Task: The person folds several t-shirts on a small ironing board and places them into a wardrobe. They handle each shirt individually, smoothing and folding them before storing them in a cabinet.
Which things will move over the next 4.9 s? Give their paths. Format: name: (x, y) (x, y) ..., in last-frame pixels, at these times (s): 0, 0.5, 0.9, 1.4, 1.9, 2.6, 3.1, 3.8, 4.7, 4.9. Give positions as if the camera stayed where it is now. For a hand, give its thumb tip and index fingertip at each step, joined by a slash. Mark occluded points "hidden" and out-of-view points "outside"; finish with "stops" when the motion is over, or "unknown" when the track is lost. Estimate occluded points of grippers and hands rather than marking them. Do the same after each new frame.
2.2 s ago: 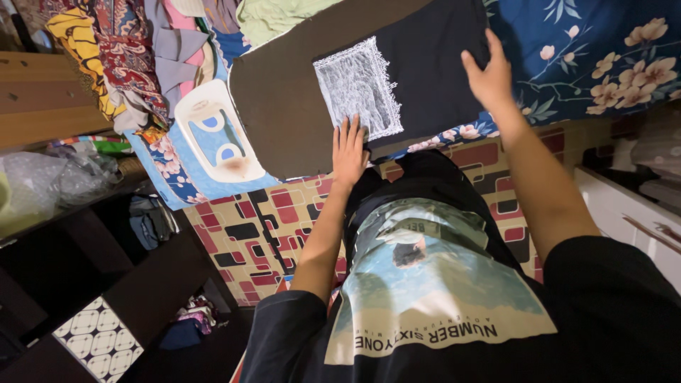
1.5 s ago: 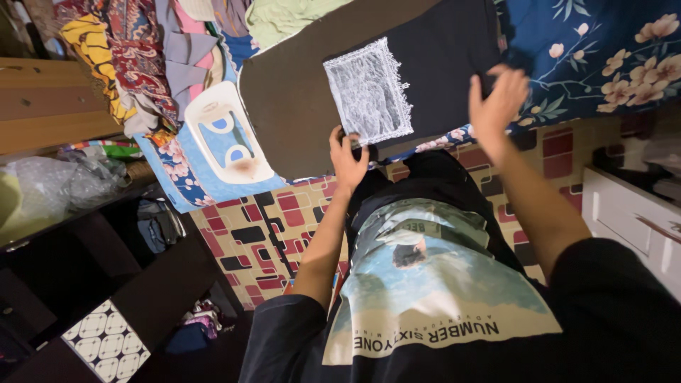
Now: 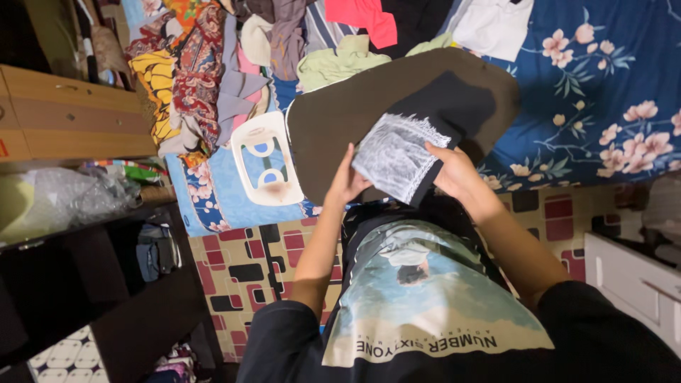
black t-shirt with white graphic print: (424, 133) (375, 120) (374, 92) (382, 125) (381, 121) (375, 112) stops
left hand: (354, 148)/(374, 149) (314, 142)/(316, 139) (337, 152)/(337, 150) (359, 183)/(346, 195) (335, 96)/(325, 97) (323, 84)/(320, 82) (327, 78)/(332, 77) (339, 127)/(328, 117) (410, 169)/(418, 150) (402, 168)/(404, 146)
right hand: (428, 143)/(417, 135) (404, 107)/(386, 102) (412, 93)/(405, 86) (423, 134)/(429, 130) (416, 73)/(426, 69) (411, 51)/(414, 54) (410, 49)/(413, 50) (418, 110)/(427, 98) (398, 86)/(401, 64) (397, 73)/(401, 50)

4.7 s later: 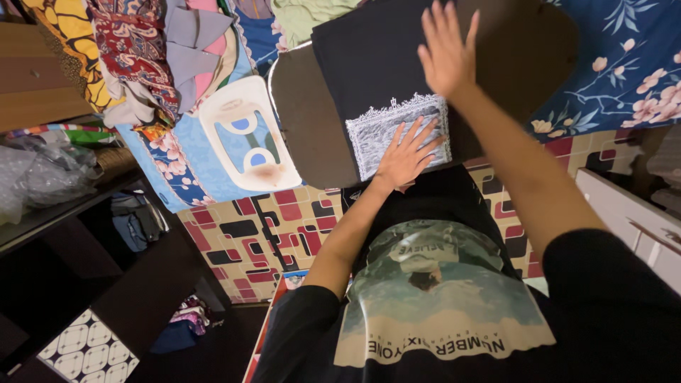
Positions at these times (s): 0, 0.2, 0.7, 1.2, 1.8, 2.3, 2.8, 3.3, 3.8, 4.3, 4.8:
black t-shirt with white graphic print: (387, 88) (387, 88) (387, 88) (387, 88) (387, 88) (387, 88) (387, 88) (387, 88) (396, 91) (417, 97) (436, 101)
left hand: (432, 157)/(442, 135) (421, 155)/(426, 130) (389, 154)/(373, 131) (388, 154)/(371, 130) (388, 152)/(369, 129) (367, 70)/(341, 43) (373, 88)/(352, 63) (377, 163)/(346, 149) (383, 149)/(381, 142) (373, 143)/(382, 141) (380, 142)/(379, 134)
right hand: (421, 49)/(428, 16) (421, 29)/outside (365, 121)/(347, 112) (338, 87)/(327, 61) (334, 81)/(320, 55) (385, 52)/(379, 19) (419, 89)/(422, 60) (439, 168)/(433, 151) (369, 154)/(376, 122) (419, 118)/(410, 99) (490, 115)/(480, 97)

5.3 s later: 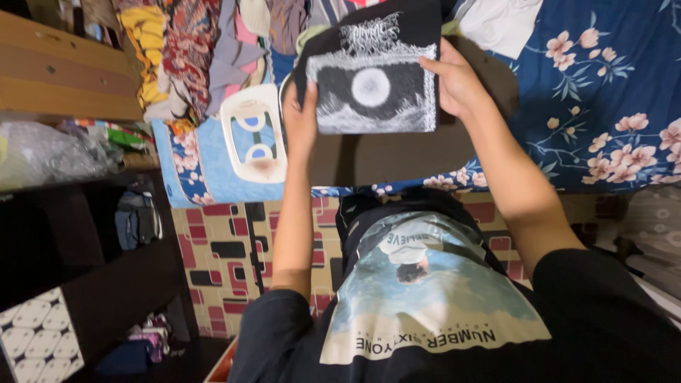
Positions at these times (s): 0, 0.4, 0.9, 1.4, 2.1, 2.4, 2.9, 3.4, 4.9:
black t-shirt with white graphic print: (372, 62) (385, 114) (384, 108) stops
left hand: (314, 88)/(316, 82) (356, 168)/(348, 164) (341, 151)/(336, 159) (331, 73)/(323, 77) (328, 73)/(314, 69) (379, 106)/(379, 93) (426, 93)/(432, 71) (425, 75)/(424, 55) (371, 176)/(366, 156)
right hand: (422, 63)/(416, 39) (424, 133)/(430, 115) (431, 124)/(441, 125) (423, 47)/(431, 47) (427, 46)/(437, 48) (428, 113)/(440, 107) (436, 140)/(439, 136) (436, 149)/(438, 146) (380, 152)/(370, 142)

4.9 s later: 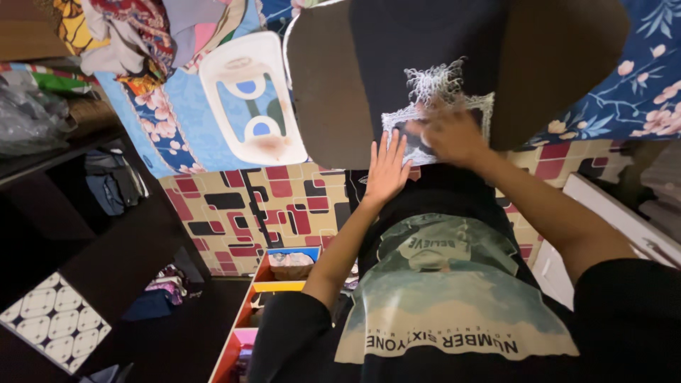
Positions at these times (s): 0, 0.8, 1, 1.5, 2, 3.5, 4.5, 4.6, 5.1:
black t-shirt with white graphic print: (432, 69) (432, 69) (432, 69) (432, 69) (432, 69) (462, 125) (412, 225) (387, 242) (292, 305)
left hand: (411, 161)/(404, 136) (406, 160)/(394, 133) (398, 154)/(385, 130) (398, 152)/(384, 129) (402, 142)/(381, 119) (410, 103)/(408, 98) (346, 241)/(353, 226) (326, 264)/(332, 246) (270, 343)/(270, 325)
right hand: (425, 134)/(412, 120) (370, 73)/(367, 41) (397, 131)/(394, 104) (455, 90)/(465, 58) unknown

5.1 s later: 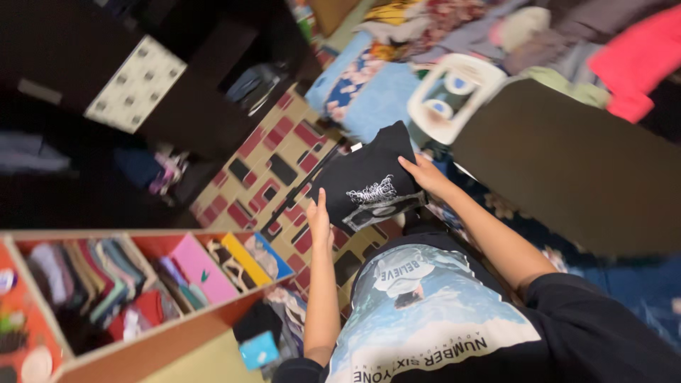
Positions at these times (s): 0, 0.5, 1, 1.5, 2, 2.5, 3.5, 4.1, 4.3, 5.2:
black t-shirt with white graphic print: (368, 182) (302, 134) (237, 61) outside outside outside outside outside stops
left hand: (321, 189)/(327, 186) (259, 153)/(268, 155) (186, 75)/(195, 75) outside outside outside outside outside outside outside
right hand: (402, 159)/(395, 158) (320, 97)/(316, 97) (246, 17)/(244, 19) outside outside outside outside outside outside outside

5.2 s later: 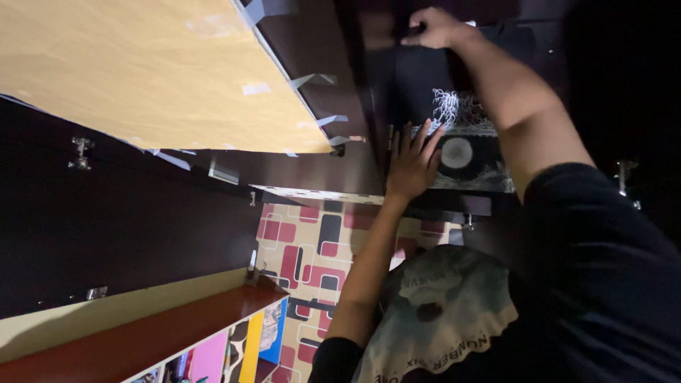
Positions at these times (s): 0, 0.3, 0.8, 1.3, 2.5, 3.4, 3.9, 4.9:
left hand: (439, 152)/(441, 127) (438, 152)/(439, 128) (475, 158)/(479, 130) (455, 127)/(456, 101) (423, 175)/(429, 145) (450, 320)/(464, 321) outside outside
right hand: (404, 42)/(412, 22) (400, 43)/(408, 15) (482, 83)/(492, 53) (464, 110)/(469, 84) (517, 172)/(523, 151) outside outside outside

